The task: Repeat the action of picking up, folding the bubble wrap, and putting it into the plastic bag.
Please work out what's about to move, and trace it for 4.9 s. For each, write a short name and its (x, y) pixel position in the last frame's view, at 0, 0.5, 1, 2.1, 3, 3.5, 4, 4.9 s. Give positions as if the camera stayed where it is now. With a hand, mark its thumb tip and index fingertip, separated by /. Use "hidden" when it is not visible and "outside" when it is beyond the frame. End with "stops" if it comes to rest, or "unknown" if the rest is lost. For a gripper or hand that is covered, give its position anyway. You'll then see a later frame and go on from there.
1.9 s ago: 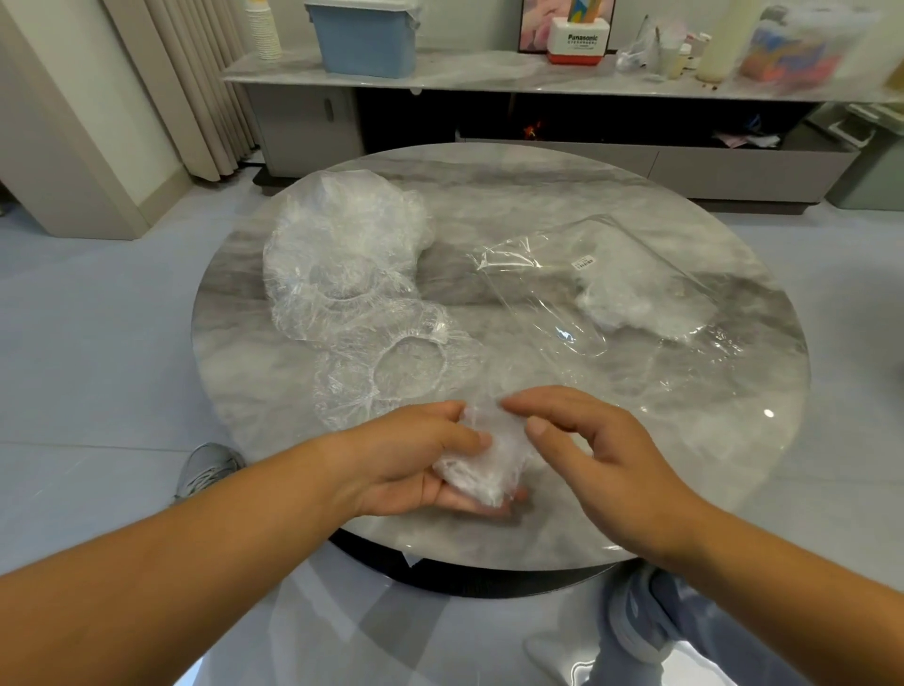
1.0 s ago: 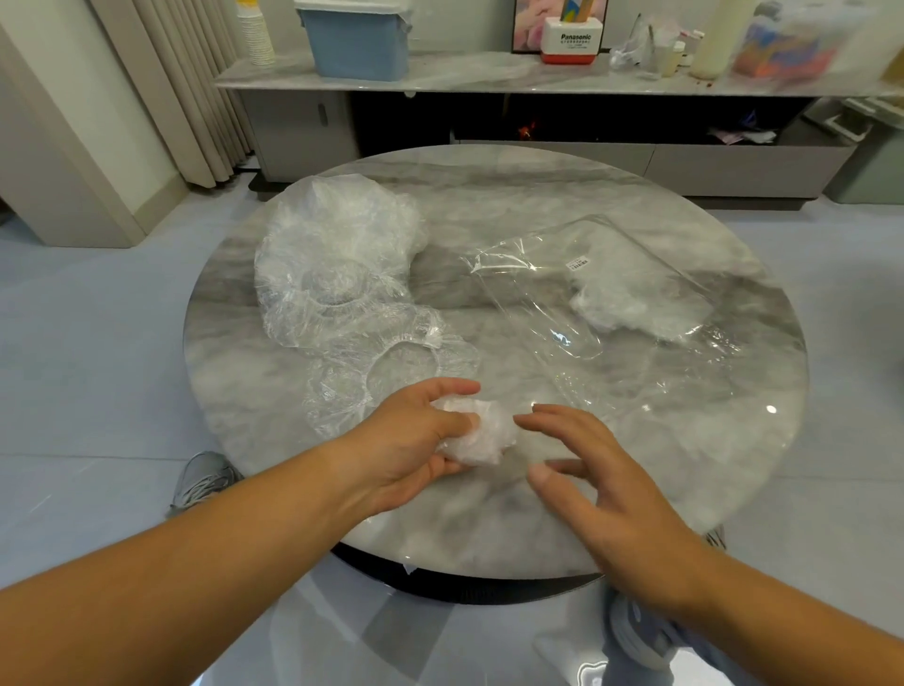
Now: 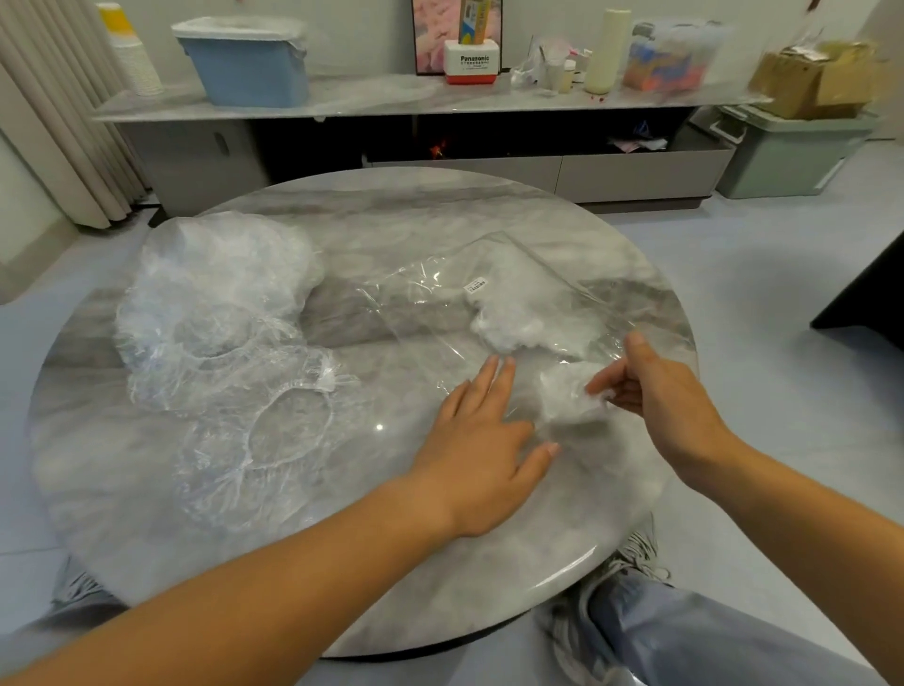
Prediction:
clear crinkled plastic wrap: (569, 392) (553, 410) (515, 358) (475, 337) stops
clear crinkled plastic wrap: (274, 438) (274, 438) (274, 438) (274, 438) (274, 438) (267, 439) (330, 484) (351, 475)
transparent plastic bag: (506, 318) (506, 320) (486, 327) (460, 327) (474, 342) stops
left hand: (558, 439)/(538, 437) (550, 451)/(503, 372) (547, 463)/(504, 377) (532, 494)/(501, 397) (306, 489)/(300, 496) (245, 569)/(273, 512) (289, 590)/(293, 531) (314, 484)/(290, 440)
right hand: (630, 330)/(586, 392) (608, 339)/(561, 403) (578, 301)/(531, 356) (528, 305)/(487, 353) (334, 465)/(362, 490) (266, 544)/(296, 505) (358, 558)/(356, 545) (372, 525)/(356, 498)

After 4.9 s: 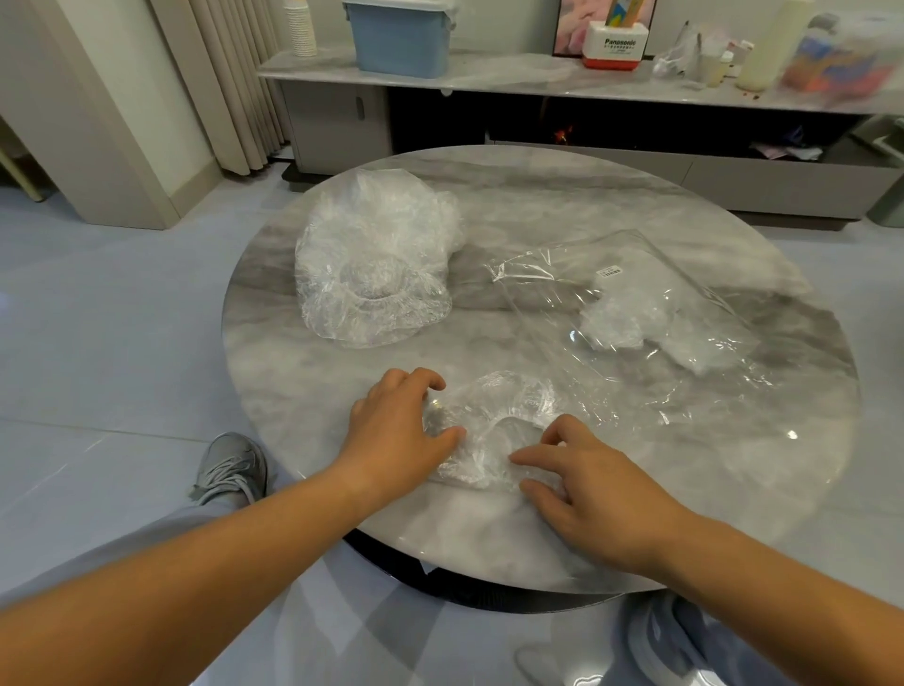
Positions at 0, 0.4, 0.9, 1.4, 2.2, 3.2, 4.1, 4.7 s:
clear crinkled plastic wrap: (493, 429) (494, 443) (497, 454) (504, 465) (476, 490) (466, 469) (519, 470) (501, 492)
left hand: (467, 428)/(446, 384) (491, 457)/(448, 390) (495, 456)/(454, 389) (493, 458)/(451, 388) (485, 457)/(429, 449) (475, 438)/(430, 441) (497, 427)/(502, 438) (520, 478)/(499, 454)
right hand: (521, 475)/(502, 449) (512, 490)/(499, 485) (508, 393)/(511, 370) (502, 422)/(493, 413) (500, 558)/(484, 538) (487, 531)/(476, 502) (535, 553)/(522, 512) (551, 564)/(523, 511)

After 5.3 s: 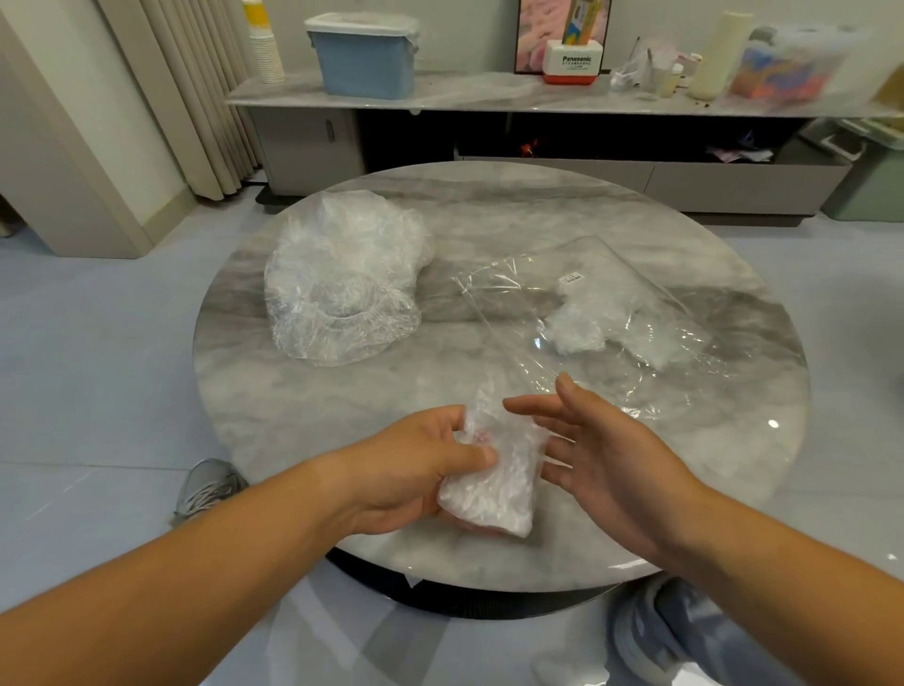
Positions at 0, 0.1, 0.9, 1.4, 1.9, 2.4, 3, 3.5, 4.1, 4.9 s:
clear crinkled plastic wrap: (496, 471) (499, 477) (473, 499) (499, 426) (599, 381) (698, 371) (701, 403) (670, 335) hidden hidden
transparent plastic bag: (589, 328) (589, 328) (589, 328) (589, 328) (601, 310) (602, 323) (610, 328) (594, 320) (594, 324) (584, 333)
left hand: (495, 459)/(512, 433) (500, 466)/(515, 433) (485, 414)/(503, 477) (496, 430)/(504, 388) (591, 387)/(603, 336) (673, 393)/(668, 380) (678, 437)/(639, 358) (663, 439)/(624, 361) (663, 447)/(635, 378) (529, 368)/(517, 370)
right hand: (556, 381)/(501, 409) (550, 383)/(498, 420) (509, 555)/(489, 506) (550, 444)/(523, 419) (663, 372)/(611, 364) (785, 323)/(720, 376) (770, 348)/(710, 407) (746, 316)/(665, 345) (735, 287)/(656, 320) (628, 311)/(607, 346)

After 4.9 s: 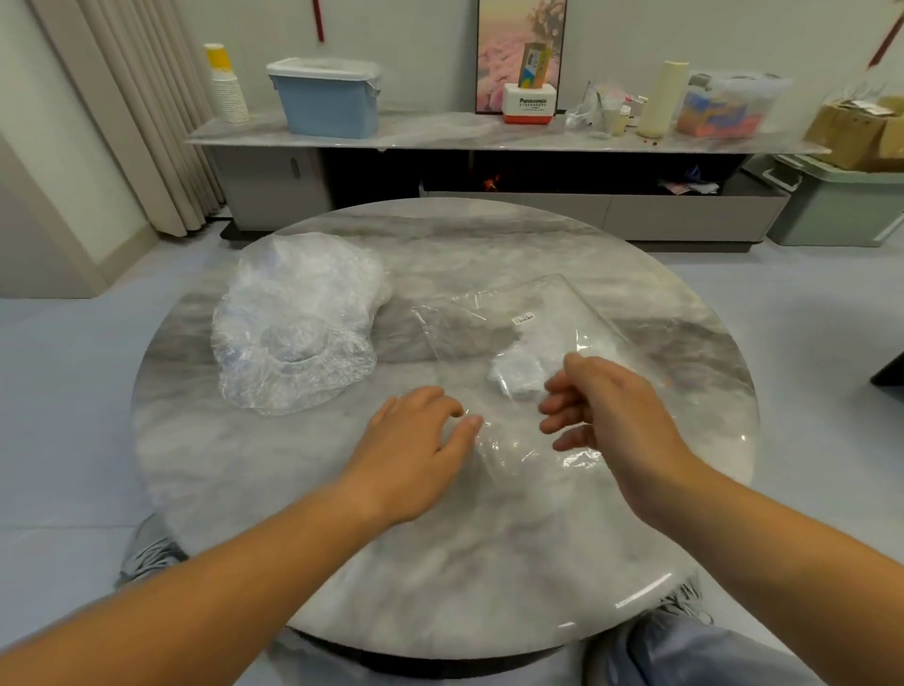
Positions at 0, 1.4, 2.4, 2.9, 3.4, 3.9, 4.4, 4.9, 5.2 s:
clear crinkled plastic wrap: (295, 351) (393, 474) (380, 519) (389, 509) (392, 505) (372, 514) (355, 511) (374, 540) (379, 533)
left hand: (476, 414)/(467, 415) (372, 613)/(398, 566) (333, 564)/(332, 563) (339, 515)/(313, 475) (347, 508)/(315, 430) (350, 510)/(318, 430) (339, 552)/(327, 467) (349, 525)/(303, 527) (341, 521)/(293, 526)
right hand: (567, 356)/(548, 391) (426, 607)/(421, 565) (417, 590)/(412, 564) (412, 550)/(406, 531) (370, 472)/(379, 431) (356, 505)/(341, 492) (364, 575)/(358, 553) (396, 595)/(385, 562) (417, 560)/(401, 535)

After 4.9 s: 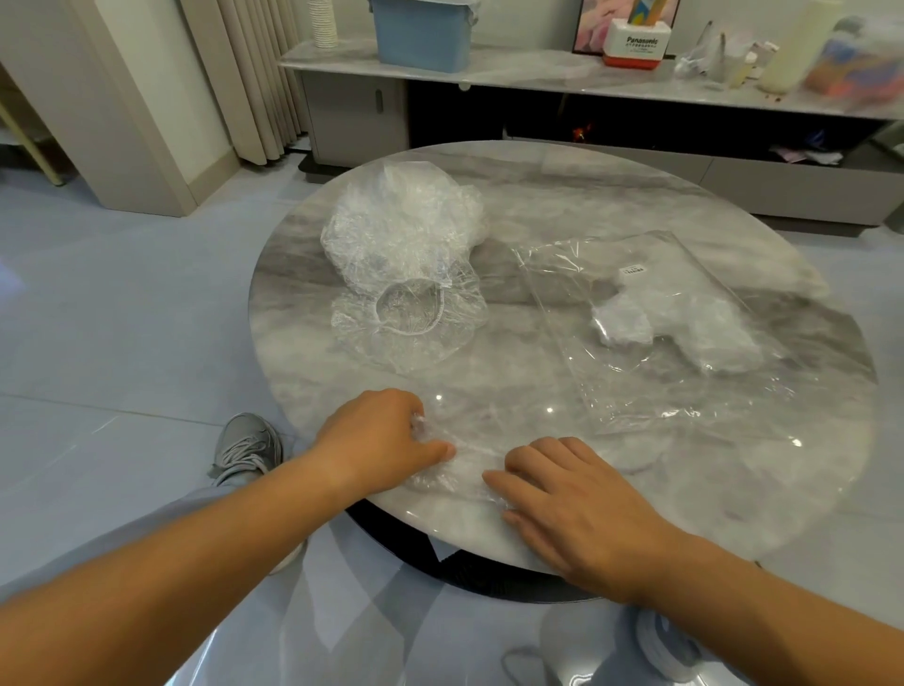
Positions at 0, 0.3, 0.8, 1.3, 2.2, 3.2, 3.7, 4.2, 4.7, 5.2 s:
clear crinkled plastic wrap: (466, 464) (473, 459) (443, 442) (493, 443) (514, 447) (512, 411) (537, 452) (520, 456) (526, 453) (526, 432)
left hand: (458, 443)/(416, 438) (456, 437)/(412, 435) (439, 426)/(407, 426) (478, 417)/(469, 418) (498, 421)/(488, 403) (505, 415)/(511, 401) (526, 453)/(529, 415) (522, 401)/(548, 432) (529, 426)/(529, 417) (533, 431)/(528, 401)
right hand: (507, 510)/(492, 481) (526, 483)/(506, 460) (479, 511)/(468, 470) (477, 527)/(459, 480) (531, 530)/(522, 492) (596, 387)/(553, 403) (607, 404)/(544, 406) (556, 517)/(531, 482) (557, 504)/(528, 446) (591, 432)/(565, 422)

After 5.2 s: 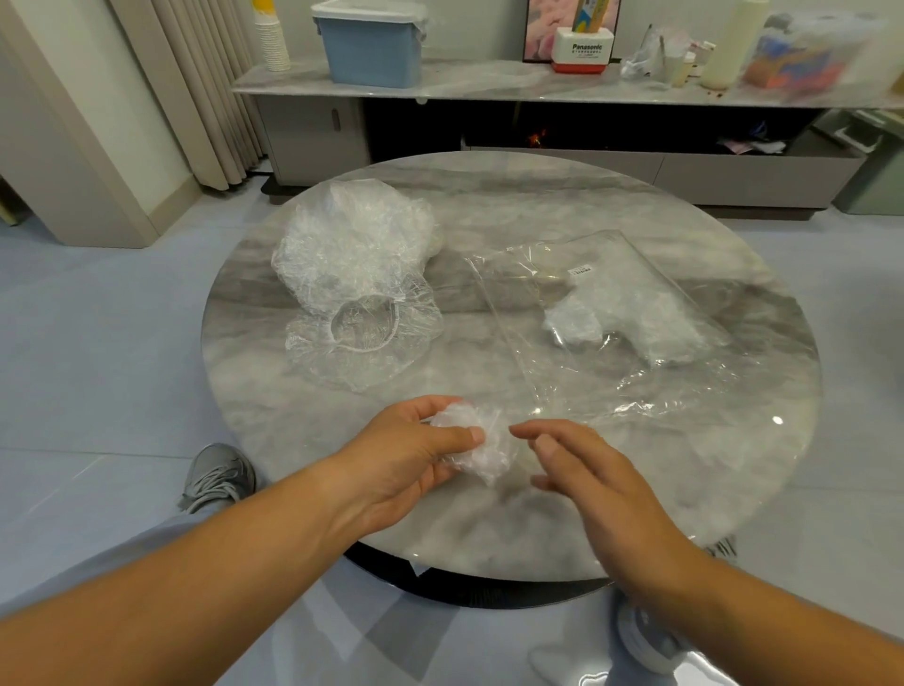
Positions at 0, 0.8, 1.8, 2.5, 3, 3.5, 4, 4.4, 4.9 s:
clear crinkled plastic wrap: (477, 440) (674, 356) (635, 338) hidden hidden hidden hidden hidden hidden
clear crinkled plastic wrap: (363, 328) (363, 328) (363, 328) (363, 328) (363, 328) (366, 332) (438, 408) (453, 418) (454, 426)
transparent plastic bag: (597, 325) (615, 310) (601, 317) stops
left hand: (482, 438)/(479, 409) (632, 349)/(621, 339) (663, 441)/(620, 365) (644, 442)/(610, 383) (526, 374)/(511, 357) (409, 414)/(393, 402) (440, 537)/(451, 488) (441, 491)/(441, 424) (426, 426)/(400, 424)
right hand: (526, 436)/(505, 428) (776, 311)/(697, 349) (717, 303)/(628, 350) (706, 311)/(648, 346) (616, 324)/(595, 357) (449, 414)/(442, 426) (475, 508)/(477, 505) (491, 456)/(476, 476) (483, 445)/(471, 446)

